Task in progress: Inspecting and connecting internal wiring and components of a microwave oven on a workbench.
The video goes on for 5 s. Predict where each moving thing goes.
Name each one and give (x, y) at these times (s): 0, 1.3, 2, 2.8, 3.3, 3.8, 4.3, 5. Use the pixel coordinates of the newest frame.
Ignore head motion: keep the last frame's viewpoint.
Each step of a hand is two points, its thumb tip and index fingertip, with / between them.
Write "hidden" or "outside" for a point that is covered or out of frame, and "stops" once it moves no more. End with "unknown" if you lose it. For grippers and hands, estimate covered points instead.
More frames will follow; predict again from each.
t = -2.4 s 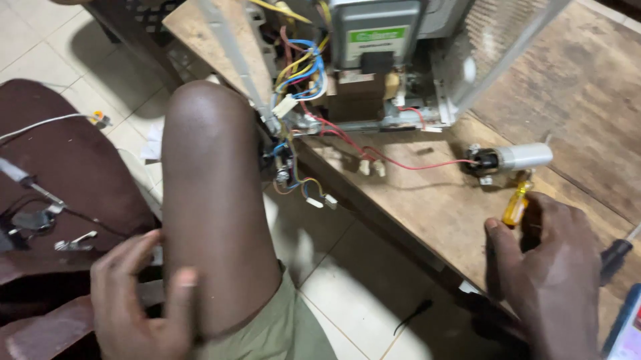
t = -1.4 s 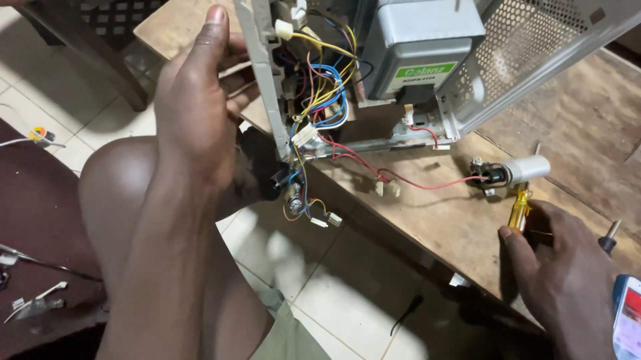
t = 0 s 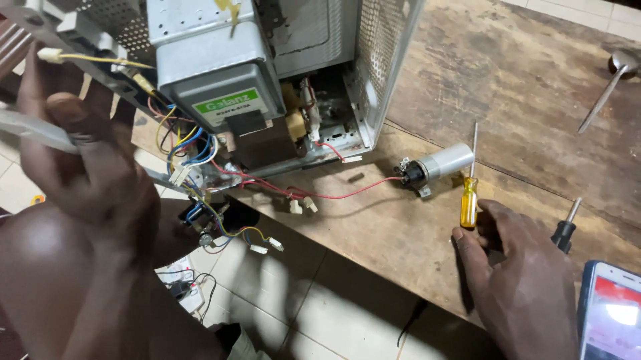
black lamp socket with wire bundle: (194, 215) (194, 215) (194, 215) (188, 214) (183, 218) (185, 223) (184, 239) (264, 235)
left hand: (59, 99)/(42, 41) (132, 124)/(65, 43) (161, 191)/(174, 158) (166, 192)/(174, 209) (142, 194)/(172, 183) (142, 192)/(169, 180) (169, 188)/(149, 226) (206, 228)/(217, 160)

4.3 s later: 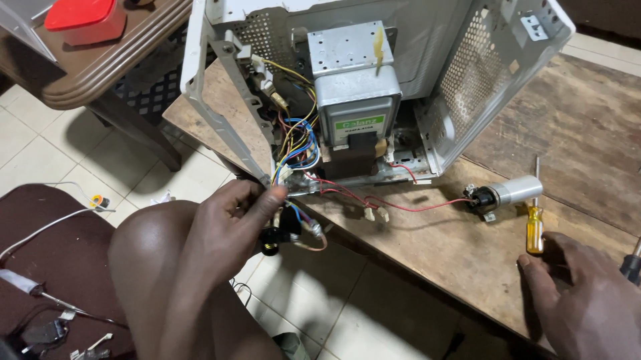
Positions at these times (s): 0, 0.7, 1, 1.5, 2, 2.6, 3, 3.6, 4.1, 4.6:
silver cylindrical capacitor: (509, 192) (509, 192) (509, 192) (509, 192) (509, 192) (509, 192) (509, 192) (468, 203) (448, 213) (452, 229)
black lamp socket with wire bundle: (273, 238) (347, 239) (358, 232) (295, 226) (229, 208) (244, 207) (253, 207) stops
long red wires with white connectors: (374, 207) (374, 207) (374, 207) (374, 207) (374, 207) (374, 207) (373, 207) (341, 226) (331, 232) (314, 232)
left hand: (280, 191)/(258, 222) (324, 224)/(325, 170) (335, 227)/(339, 183) (295, 213)/(303, 195) (246, 208)/(253, 197) (314, 201)/(301, 220) (366, 216)/(362, 202) (339, 203)/(337, 210) (336, 205)/(333, 210) (293, 197)/(308, 196)
right hand: (524, 259)/(549, 234) (523, 259)/(543, 235) (524, 258)/(540, 237) (524, 257)/(542, 238) (527, 259)/(544, 238) (527, 259)/(545, 237) (527, 259)/(544, 238) (515, 257)/(546, 237) (416, 241)/(435, 200) (418, 261)/(427, 219)

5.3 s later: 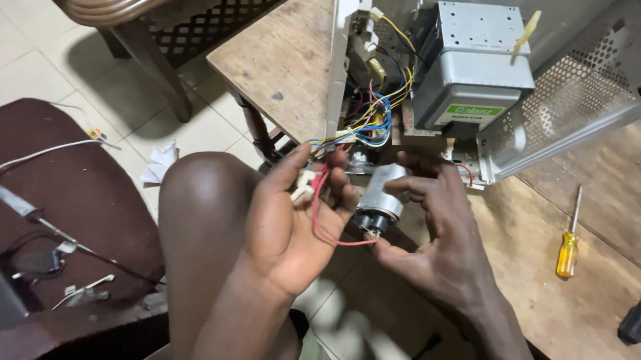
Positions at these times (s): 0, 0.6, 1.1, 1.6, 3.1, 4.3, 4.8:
silver cylindrical capacitor: (382, 198) (357, 184) (361, 174) (354, 156) (376, 180) (422, 203) (428, 207)
long red wires with white connectors: (314, 185) (320, 188) (326, 186) (325, 187) (331, 189) (360, 204) (362, 206)
left hand: (310, 147)/(331, 149) (324, 163)/(341, 146) (330, 168)/(343, 148) (332, 161)/(343, 142) (332, 152)/(343, 141) (363, 184)/(362, 157) (373, 178)/(375, 166)
right hand: (376, 238)/(386, 186) (356, 209)/(357, 165) (346, 206)/(375, 165) (351, 184)/(369, 151) (374, 213)/(393, 184) (412, 229)/(427, 213) (417, 235)/(449, 206)

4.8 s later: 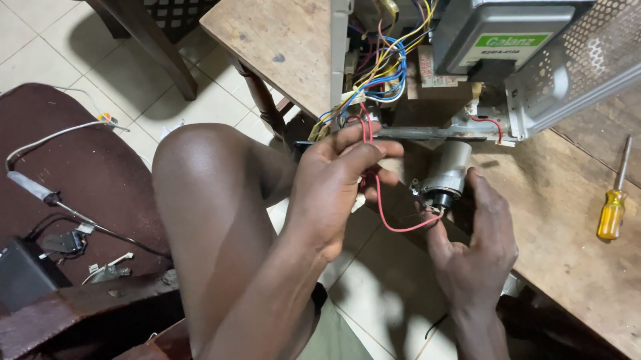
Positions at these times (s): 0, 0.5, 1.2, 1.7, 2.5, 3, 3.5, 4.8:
silver cylindrical capacitor: (447, 176) (446, 177) (444, 171) (441, 187) (436, 186) (398, 164) (407, 185) (466, 213)
long red wires with white connectors: (373, 178) (368, 176) (369, 176) (371, 175) (340, 175) (313, 136) (314, 135) (333, 172)
left hand: (383, 146)/(386, 133) (401, 179)/(397, 163) (395, 184)/(402, 169) (395, 179)/(404, 172) (356, 147)/(361, 163) (300, 103)/(335, 116) (290, 125)/(350, 123) (449, 179)/(452, 177)
right hand: (435, 207)/(472, 173) (470, 218)/(465, 164) (413, 205)/(413, 196) (460, 195)/(423, 175) (442, 203)/(431, 176) (410, 187)/(410, 144) (404, 203)/(421, 173) (481, 231)/(498, 197)

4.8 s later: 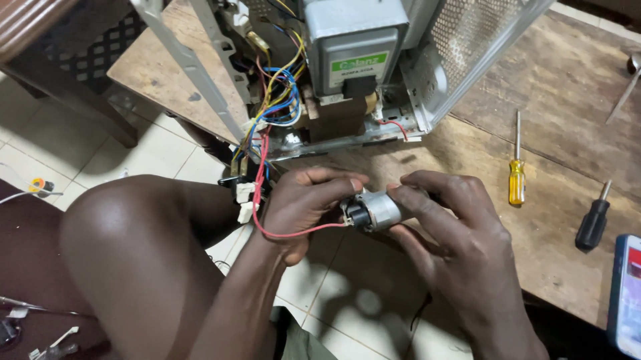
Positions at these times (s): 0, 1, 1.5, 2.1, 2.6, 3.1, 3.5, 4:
silver cylindrical capacitor: (379, 210) (387, 152) (380, 160) (375, 153) (382, 145) (384, 136) (389, 128) (392, 125)
long red wires with white connectors: (254, 197) (307, 198) (293, 203) (302, 193) (323, 196) (329, 193) (335, 190) (349, 185)
short red wire with white terminal: (400, 126) (400, 126) (400, 126) (395, 120) (389, 114) (386, 106) stops
left hand: (361, 181)/(366, 178) (357, 160)/(361, 149) (348, 163)/(353, 153) (340, 167)/(352, 159) (360, 168)/(360, 152) (365, 157)/(367, 140) (379, 165)/(374, 143) (389, 157)/(379, 143)
right hand: (391, 224)/(394, 192) (385, 183)/(401, 128) (424, 173)/(412, 118) (395, 138)/(387, 112) (383, 125)/(390, 108) (384, 141)/(398, 119) (393, 136)/(400, 119) (392, 128)/(411, 96)

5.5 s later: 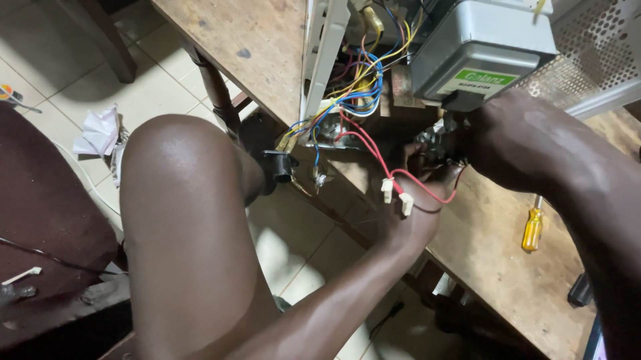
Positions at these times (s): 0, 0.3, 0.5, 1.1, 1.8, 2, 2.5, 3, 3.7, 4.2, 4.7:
silver cylindrical capacitor: (447, 142) (452, 140) (449, 138) (465, 142) (467, 138) (466, 137) (466, 137) (469, 133) (467, 130) (471, 127) (471, 126)
long red wires with white connectors: (397, 190) (402, 188) (401, 187) (398, 188) (405, 190) (406, 192) (410, 189) (405, 191) (400, 188) (415, 181) (420, 181)
left hand: (413, 170)/(434, 142) (404, 175)/(425, 146) (391, 175)/(416, 149) (434, 167)/(430, 147) (467, 194)/(444, 162) (459, 200)/(443, 162) (449, 197)/(451, 190) (450, 189)/(448, 189) (430, 200)/(431, 200) (448, 209)/(440, 236) (436, 212)/(420, 231)
right hand: (468, 132)/(465, 138) (457, 134)/(452, 136) (449, 130)/(425, 120) (489, 134)/(477, 139) (475, 138)/(458, 126) (469, 135)/(444, 110) (469, 124)/(445, 115) (494, 152)/(487, 134) (467, 144)/(497, 154) (472, 138)/(485, 146) (474, 143)/(478, 136)

